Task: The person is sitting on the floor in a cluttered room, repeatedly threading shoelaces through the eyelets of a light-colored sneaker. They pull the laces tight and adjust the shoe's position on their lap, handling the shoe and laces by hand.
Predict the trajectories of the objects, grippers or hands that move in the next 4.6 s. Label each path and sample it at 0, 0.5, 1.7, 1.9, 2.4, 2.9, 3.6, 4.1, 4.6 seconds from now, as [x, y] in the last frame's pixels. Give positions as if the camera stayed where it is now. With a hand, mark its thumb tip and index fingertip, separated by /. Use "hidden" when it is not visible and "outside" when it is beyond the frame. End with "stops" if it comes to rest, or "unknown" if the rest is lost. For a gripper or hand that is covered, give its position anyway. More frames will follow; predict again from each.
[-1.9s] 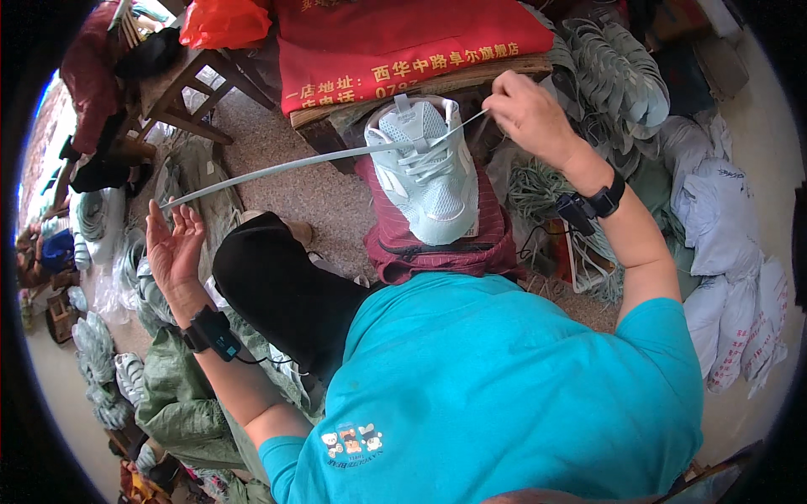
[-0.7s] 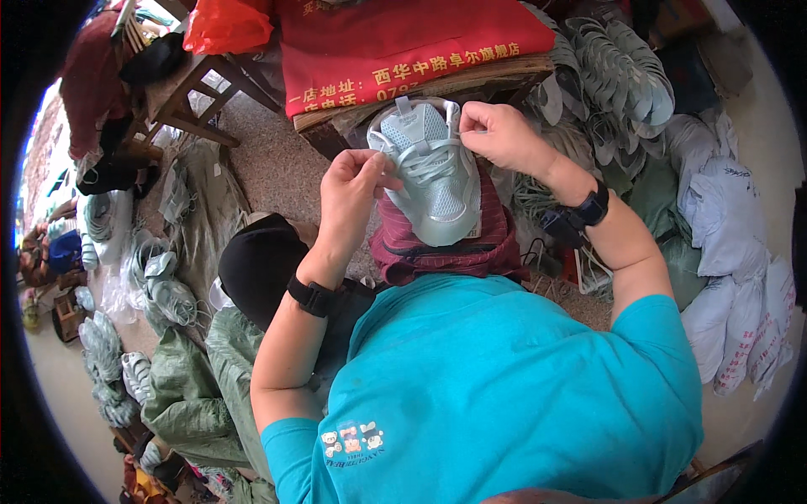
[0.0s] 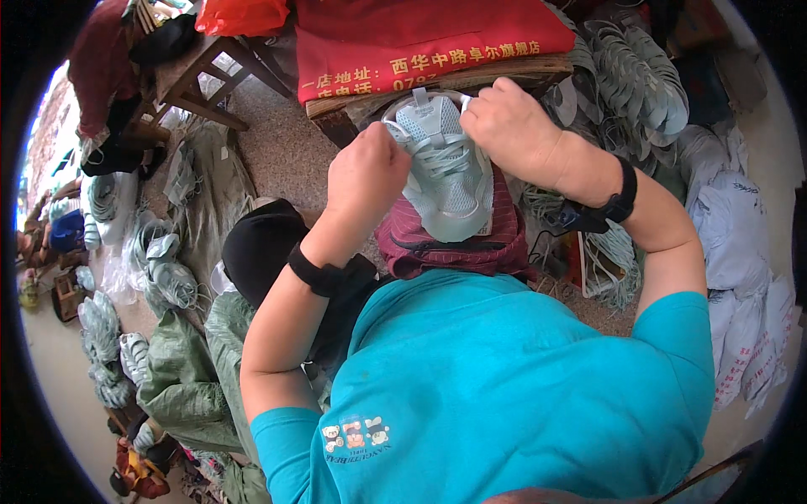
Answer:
light mint sneaker upper: [444, 168] [445, 166] [438, 183] [438, 183] [442, 165] [443, 165] [446, 166] [443, 167] [449, 171]
pale mint shoelace: [441, 152] [438, 149] [435, 157] [415, 158] [433, 145] [437, 147] [442, 148] [436, 149] [445, 147]
left hand: [395, 151]/[385, 148] [400, 150]/[403, 130] [449, 83]/[463, 93] [339, 35]/[377, 38] [355, 151]/[354, 134] [366, 147]/[366, 147] [397, 149]/[387, 144] [392, 139]/[391, 126] [424, 121]/[418, 123]
right hand: [486, 130]/[477, 121] [491, 128]/[477, 113] [411, 47]/[408, 54] [401, 69]/[382, 67] [475, 95]/[465, 102] [483, 118]/[487, 116] [477, 111]/[467, 97] [485, 117]/[476, 110] [475, 116]/[464, 110]

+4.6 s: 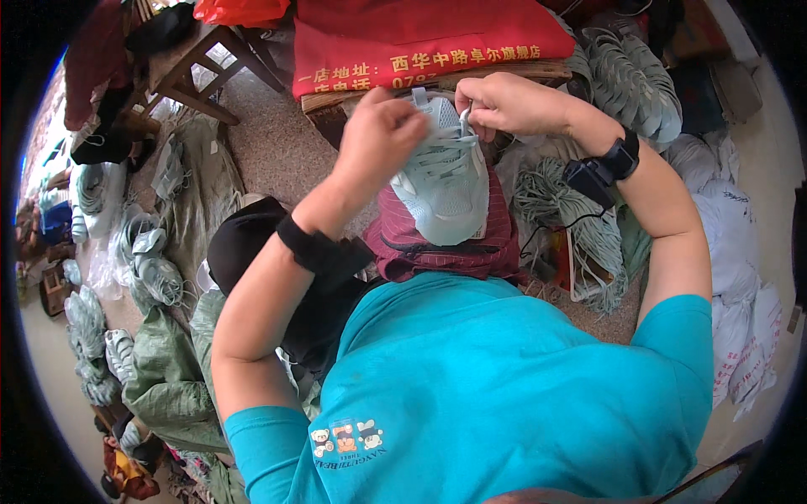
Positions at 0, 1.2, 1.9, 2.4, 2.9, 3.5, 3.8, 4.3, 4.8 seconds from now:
light mint sneaker upper: [444, 173] [444, 172] [449, 174] [457, 181] [457, 238] [457, 238] [457, 238] hidden hidden
light mint sneaker upper: hidden hidden hidden [290, 165] [298, 224] [408, 142] [437, 149] [451, 158] [433, 159]
pale mint shoelace: [441, 147] [428, 152] [437, 150] [396, 157] hidden hidden hidden hidden hidden
left hand: [421, 121]/[414, 122] [415, 170]/[409, 169] [399, 179]/[404, 175] [305, 193]/[302, 181] [381, 215]/[382, 202] [320, 173]/[320, 161] [411, 115]/[386, 76] [426, 107]/[404, 83] [398, 107]/[381, 86]
right hand: [473, 118]/[461, 111] [444, 117]/[445, 124] [454, 126]/[455, 130] [364, 146]/[366, 135] [261, 243]/[284, 218] [461, 132]/[427, 121] [490, 165]/[481, 161] [471, 107]/[461, 76] [570, 211]/[571, 215]

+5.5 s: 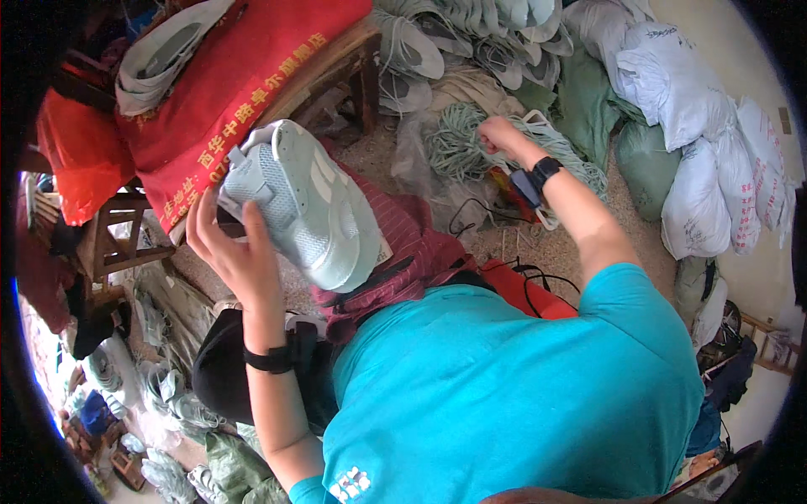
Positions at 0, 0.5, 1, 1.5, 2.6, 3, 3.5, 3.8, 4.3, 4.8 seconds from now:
light mint sneaker upper: [300, 204] [283, 209] [283, 209] [279, 218] [285, 214] [283, 214] [283, 225] stops
pale mint shoelace: [484, 141] [366, 209] [388, 183] [310, 228] [307, 214] [307, 212] [300, 223] [263, 233] [303, 200] [349, 165]
left hand: [244, 204]/[205, 190] [358, 256]/[381, 247] [313, 280]/[331, 284] [305, 242]/[304, 238] [321, 238]/[298, 217] [323, 233]/[291, 219] [294, 231]/[286, 223] [178, 296]/[172, 290] [145, 362]/[144, 361] [282, 231]/[285, 226]
right hand: [475, 133]/[477, 138] [388, 164]/[363, 163] [467, 51]/[443, 35] [321, 220]/[318, 214] [313, 211]/[315, 206] [315, 207]/[316, 194] [300, 218]/[302, 204] [322, 207]/[317, 189] [424, 132]/[421, 135] [525, 92]/[521, 86]

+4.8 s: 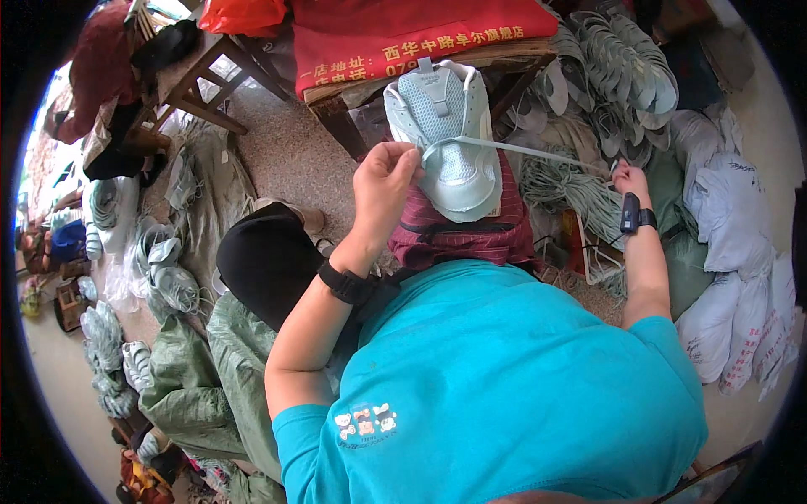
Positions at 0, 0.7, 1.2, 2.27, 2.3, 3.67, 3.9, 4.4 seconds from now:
pale mint shoelace: [467, 141] [451, 142] [458, 140] [442, 142] [443, 143] [395, 167] [394, 168] [377, 165]
left hand: [415, 151]/[415, 150] [417, 152]/[415, 161] [426, 153]/[416, 152] [418, 153]/[412, 143] [419, 152]/[411, 142] [464, 111]/[458, 112] [462, 111]/[457, 109] [475, 100]/[475, 102]
right hand: [619, 163]/[618, 157] [503, 121]/[491, 115] [498, 123]/[488, 115] [471, 143]/[480, 142] [470, 142]/[478, 140] [495, 124]/[495, 110] [487, 115]/[493, 108] [468, 93]/[471, 105]

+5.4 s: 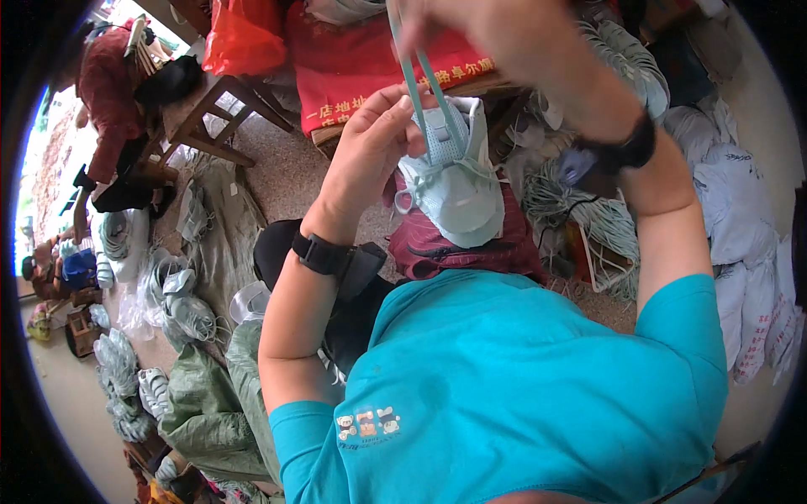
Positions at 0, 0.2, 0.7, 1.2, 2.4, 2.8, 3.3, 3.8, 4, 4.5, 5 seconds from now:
pale mint shoelace: [435, 126] [476, 113] [434, 149] [421, 173] [350, 90] [439, 165] [441, 166] [449, 169] stops
left hand: [403, 98]/[424, 88] [451, 141]/[483, 139] [375, 83]/[394, 136] [367, 54]/[378, 133] [174, 88]/[179, 88] [189, 219]/[185, 210] [316, 157]/[324, 150] [426, 183]/[425, 188] [418, 194]/[413, 192] [410, 175]/[409, 180] [419, 176]/[419, 184]

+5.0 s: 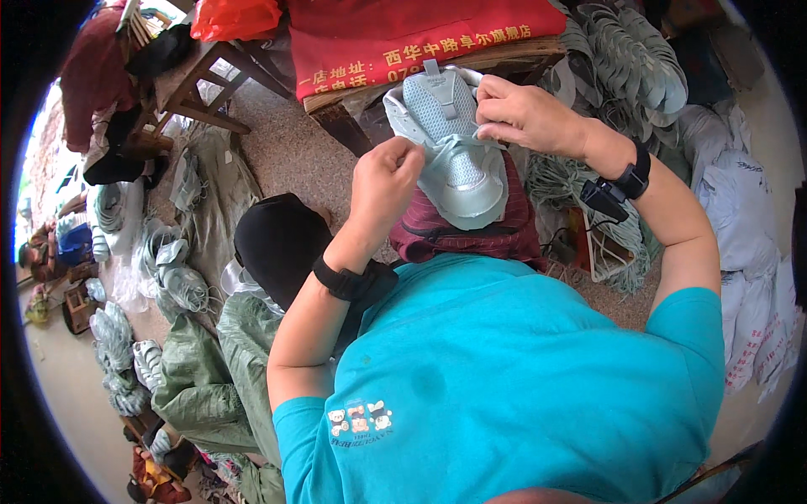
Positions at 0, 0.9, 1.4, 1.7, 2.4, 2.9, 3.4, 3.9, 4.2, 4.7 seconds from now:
pale mint shoelace: [450, 146] [444, 150] [443, 149] [434, 147] [437, 136] [439, 125] [426, 135] [434, 134] [452, 125] [452, 126]
left hand: [417, 150]/[416, 158] [417, 158]/[414, 143] [420, 144]/[412, 138] [428, 100]/[420, 103] [341, 60]/[378, 61] [227, 120]/[245, 117] [347, 126]/[367, 137] [394, 152]/[392, 150] [441, 148]/[426, 141] [351, 110]/[367, 122]
right hand: [485, 135]/[491, 123] [472, 135]/[470, 127] [478, 133]/[474, 128] [454, 138]/[449, 133] unknown

